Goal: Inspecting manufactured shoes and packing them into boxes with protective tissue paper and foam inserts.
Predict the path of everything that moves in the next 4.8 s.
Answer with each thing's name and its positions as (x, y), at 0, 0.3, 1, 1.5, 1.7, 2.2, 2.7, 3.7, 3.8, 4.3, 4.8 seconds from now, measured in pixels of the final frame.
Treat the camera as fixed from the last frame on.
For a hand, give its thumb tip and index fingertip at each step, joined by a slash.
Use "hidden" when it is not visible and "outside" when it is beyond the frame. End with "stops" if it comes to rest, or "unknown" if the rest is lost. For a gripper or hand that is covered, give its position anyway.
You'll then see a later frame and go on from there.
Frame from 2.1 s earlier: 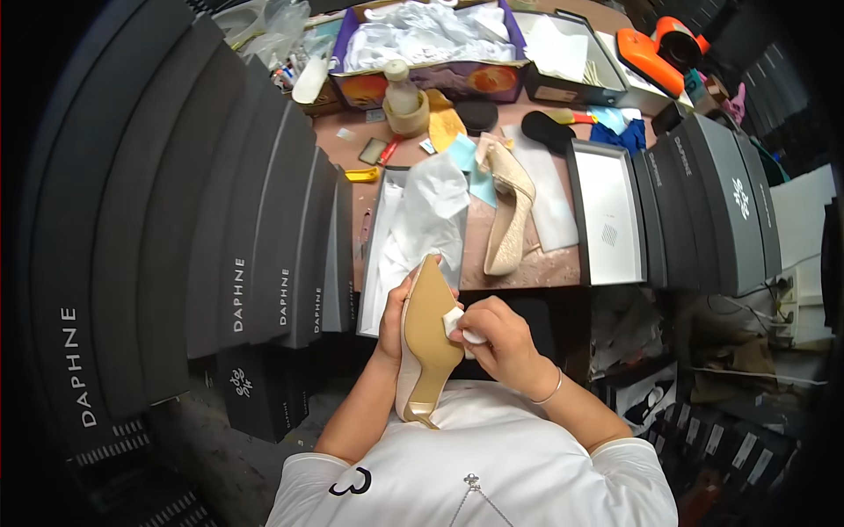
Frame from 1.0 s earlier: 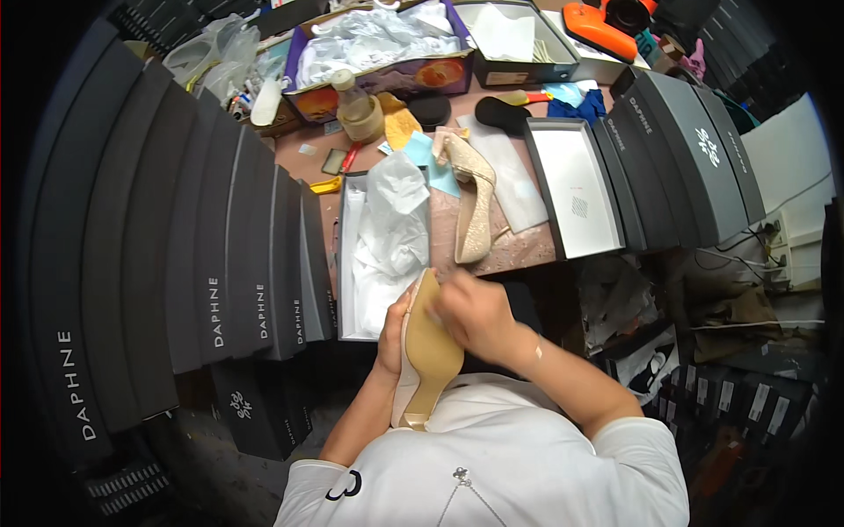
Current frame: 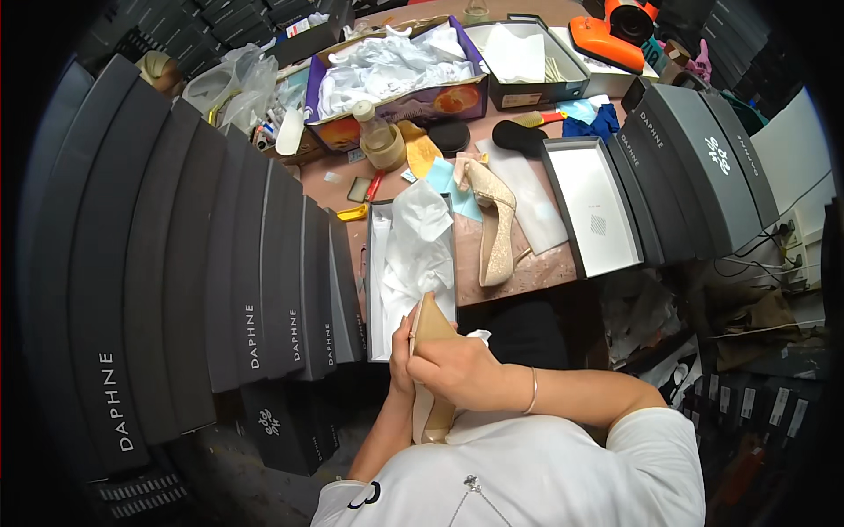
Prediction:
beige glitter high-heel shoe: (430, 390) (432, 393) (440, 371) (429, 372) (430, 370) (436, 368) (437, 363) (411, 337) (407, 337) (435, 343) (429, 332)
beige glitter high-heel shoe: (496, 223) (496, 223) (496, 223) (496, 223) (496, 223) (496, 223) (496, 223) (506, 217) (530, 222) (500, 325) (484, 312)
white wiping cloth: (477, 339) (477, 330) hidden hidden hidden (421, 289) (432, 230) (451, 129) stops
left hand: (402, 320)/(432, 300) (401, 319)/(434, 299) (414, 318)/(443, 295) (407, 314)/(436, 292) (399, 316)/(427, 293) (405, 313)/(444, 297) (398, 312)/(436, 295) (370, 323)/(402, 273) (362, 322)/(402, 279) (392, 316)/(453, 293) (378, 296)/(435, 274)
right hand: (423, 368)/(424, 364) (425, 356)/(431, 350) (458, 352)/(459, 346) (448, 347)/(451, 341) (441, 344)/(446, 338) (429, 325)/(426, 310) (443, 298)/(440, 289) (518, 235)/(525, 207) (541, 242)/(524, 221) (495, 310)/(456, 335) (485, 295)/(465, 353)

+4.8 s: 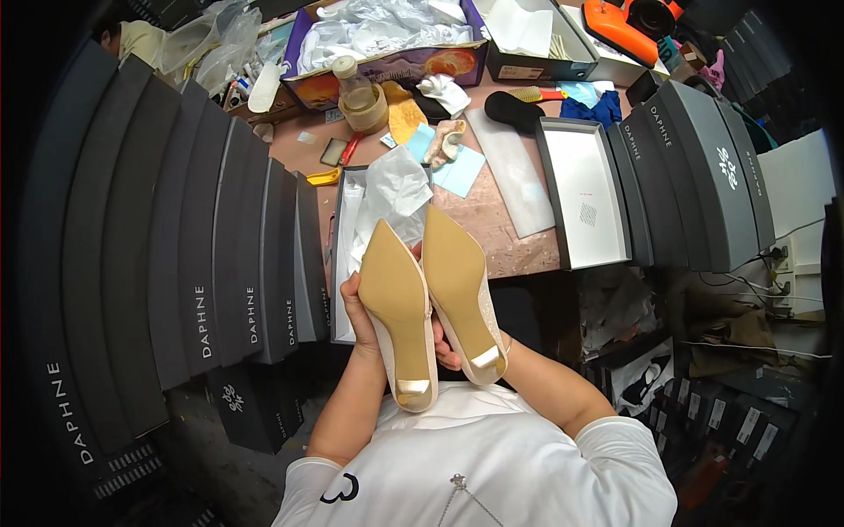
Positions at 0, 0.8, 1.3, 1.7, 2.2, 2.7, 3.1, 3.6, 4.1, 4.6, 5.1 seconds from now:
beige glitter high-heel shoe: (400, 315) (388, 293) (380, 279) (378, 300) (389, 312) (426, 348) (426, 356) (427, 357) (427, 359) (414, 322) (508, 229)
beige glitter high-heel shoe: (460, 294) (522, 190) (476, 216) stops
white tissue shoe bag: (394, 191) (394, 191) (394, 191) (394, 191) (394, 191) (394, 191) (394, 191) (394, 191) (394, 191) (394, 191) (392, 208)
left hand: (345, 273)/(410, 251) (331, 241)/(378, 220) (316, 230)/(368, 211) (370, 287)/(405, 260) (388, 305)/(413, 295) (385, 325)/(402, 298) (427, 320)/(386, 267) (435, 327)/(394, 269) (430, 328)/(397, 275) (404, 305)/(410, 291) (391, 255)/(361, 216)
right hand: (463, 277)/(437, 339) (527, 202)/(525, 198) (413, 351)/(418, 282) (431, 338)/(398, 310) (464, 299)/(462, 260) (440, 326)/(418, 265) (436, 339)/(417, 275) (442, 343)/(419, 278) (437, 342)/(419, 281) (436, 304)/(427, 246) (513, 314)/(513, 258)

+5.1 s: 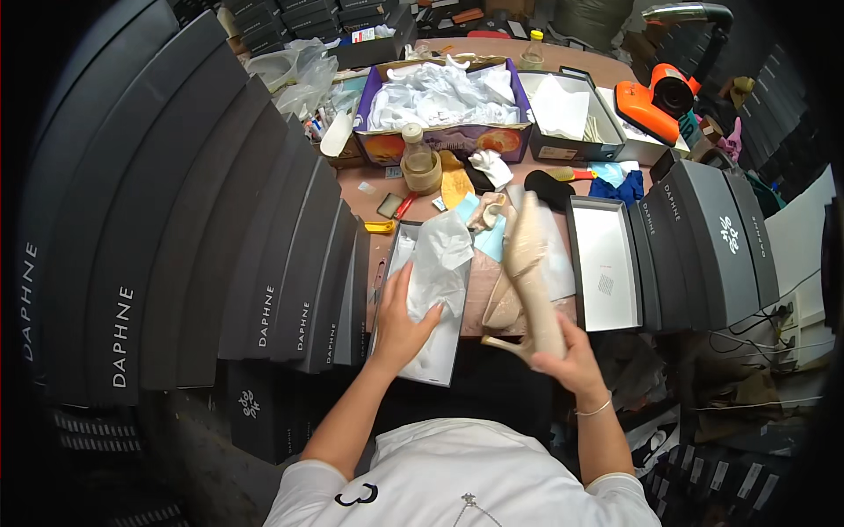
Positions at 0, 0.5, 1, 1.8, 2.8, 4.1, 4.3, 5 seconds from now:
beige glitter high-heel shoe: (533, 287) (520, 324) (519, 309) (518, 271) (509, 268) (538, 317) (549, 311) (449, 285)
white tissue shoe bag: (439, 260) (427, 195) (475, 253) (518, 297) (482, 288) (526, 333) (541, 326) (438, 298)
white tissue shoe bag: hidden (409, 306) (409, 306) (409, 306) (409, 306) (409, 306) (409, 306) (376, 142)
open gray shoe box: (422, 303) (422, 303) (422, 303) (422, 303) (422, 303) (420, 299) (425, 300) (411, 319)
left hand: (431, 300)/(411, 263) (402, 151)/(397, 144) (439, 250)/(443, 237) (521, 401)/(536, 392) (492, 379)/(501, 372) (459, 374)/(467, 330) (444, 385)/(438, 373) (376, 151)/(379, 140)
right hand: (530, 358)/(534, 313) (589, 411)/(538, 352) (573, 334)/(531, 326) (521, 339)/(519, 310) (489, 352)/(496, 305) (547, 345)/(537, 326) (555, 340)/(549, 314) (458, 323)/(455, 298)

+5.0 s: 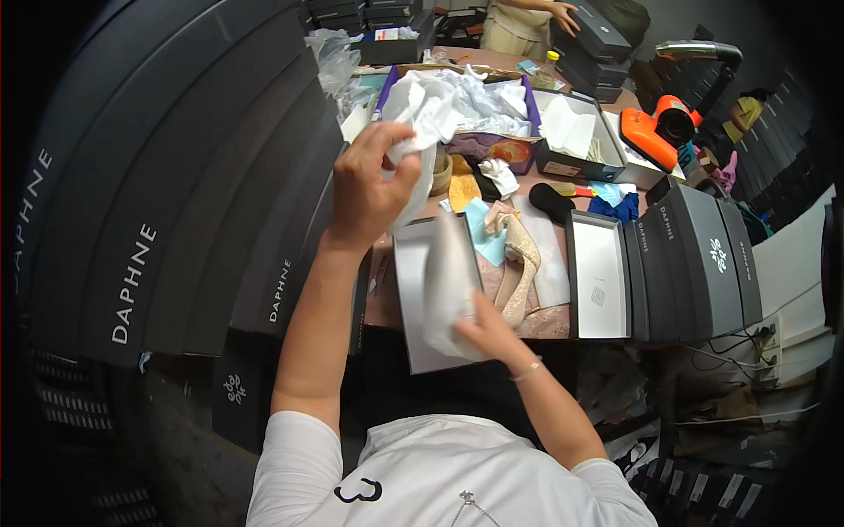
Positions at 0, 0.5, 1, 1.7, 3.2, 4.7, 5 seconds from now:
beige glitter high-heel shoe: (450, 283) (452, 341) hidden hidden hidden hidden hidden
beige glitter high-heel shoe: (521, 267) (520, 267) (550, 333) (535, 298) (451, 277) hidden hidden
white tissue shoe bag: (450, 290) (448, 345) (448, 345) (448, 345) hidden hidden hidden
white tissue shoe bag: (417, 132) (447, 234) (496, 243) (498, 263) (449, 275) (446, 312) (446, 312)
bunch of white tissue and foam inserts: (475, 104) (475, 104) (475, 104) (475, 104) (475, 104) (475, 104) (448, 102)
left hand: (408, 142)/(411, 132) (423, 252)/(418, 223) (465, 310)/(510, 280) (504, 319)/(520, 303) (452, 287)/(454, 277) (440, 292)/(431, 273) (440, 294)/(432, 275)
right hand: (458, 321)/(455, 296) (499, 330)/(508, 306) (587, 354)/(563, 344) (589, 328)/(558, 310) (469, 332)/(491, 291) (419, 145)/(418, 147) (403, 152)/(402, 155)

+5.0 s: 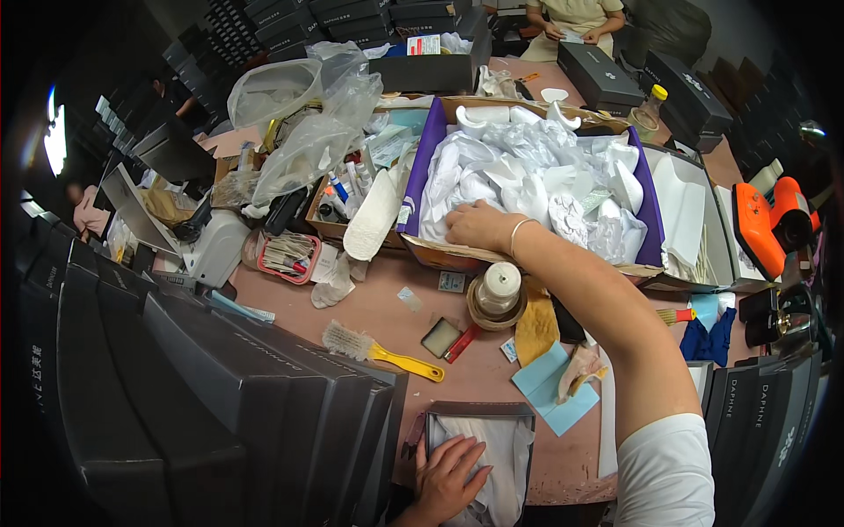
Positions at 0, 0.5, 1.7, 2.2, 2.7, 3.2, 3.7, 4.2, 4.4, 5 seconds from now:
beige glitter high-heel shoe: hidden hidden hidden hidden hidden hidden (486, 473) (486, 473) (486, 473) (481, 450)
white tissue shoe bag: (493, 464) (493, 464) (493, 464) (493, 464) (493, 464) (493, 464) (493, 464) (493, 464) (493, 464) (474, 454)
open gray shoe box: (477, 465) (477, 465) (477, 465) (477, 465) (477, 465) (477, 465) (472, 494) (475, 506) (481, 515) outside
small desiccant packet: hidden hidden hidden hidden hidden (452, 174) (526, 320) (504, 516) stops
left hand: (488, 470)/(482, 448) (488, 469)/(481, 446) (486, 468)/(479, 447) (487, 469)/(480, 447) (487, 468)/(479, 446) (482, 468)/(478, 442) (439, 442)/(432, 415) (432, 492)/(418, 467) (445, 493)/(430, 467) (456, 526)/(455, 508)
right hand: (458, 241)/(456, 240) (471, 245)/(467, 241) (470, 201)/(465, 199) (443, 218)/(441, 210) (459, 235)/(455, 223) (455, 165)/(448, 178) (520, 261)/(507, 263) (634, 465)/(652, 446) (651, 480)/(664, 466) (500, 464)/(493, 436)

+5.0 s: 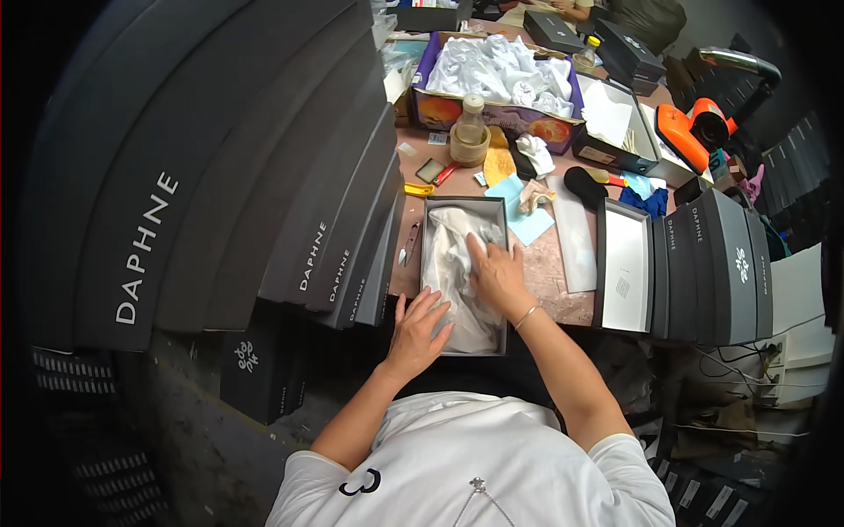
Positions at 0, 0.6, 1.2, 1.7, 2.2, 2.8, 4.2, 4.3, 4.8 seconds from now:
beige glitter high-heel shoe: (464, 261) (475, 243) (436, 254) (458, 248) (457, 252) (463, 255) (448, 262) (482, 285) (448, 300)
white tissue shoe bag: (458, 273) (467, 248) (445, 263) (454, 290) (449, 314) (452, 316) (443, 331) (451, 341) (463, 365)
left hand: (450, 328)/(448, 304) (465, 322)/(450, 296) (402, 292)/(439, 281) (455, 301)/(442, 258) (456, 308)/(456, 275) (446, 308)/(444, 289) (439, 324)/(450, 298) (439, 335)/(440, 308) (441, 282)/(454, 285)
right hand: (481, 271)/(473, 235) (502, 257)/(498, 235) (510, 270)/(521, 280) (529, 296)/(557, 210) (467, 356)/(477, 345) (466, 356)/(472, 346) (478, 327)/(495, 278) (466, 332)/(481, 283) (494, 229)/(488, 235)

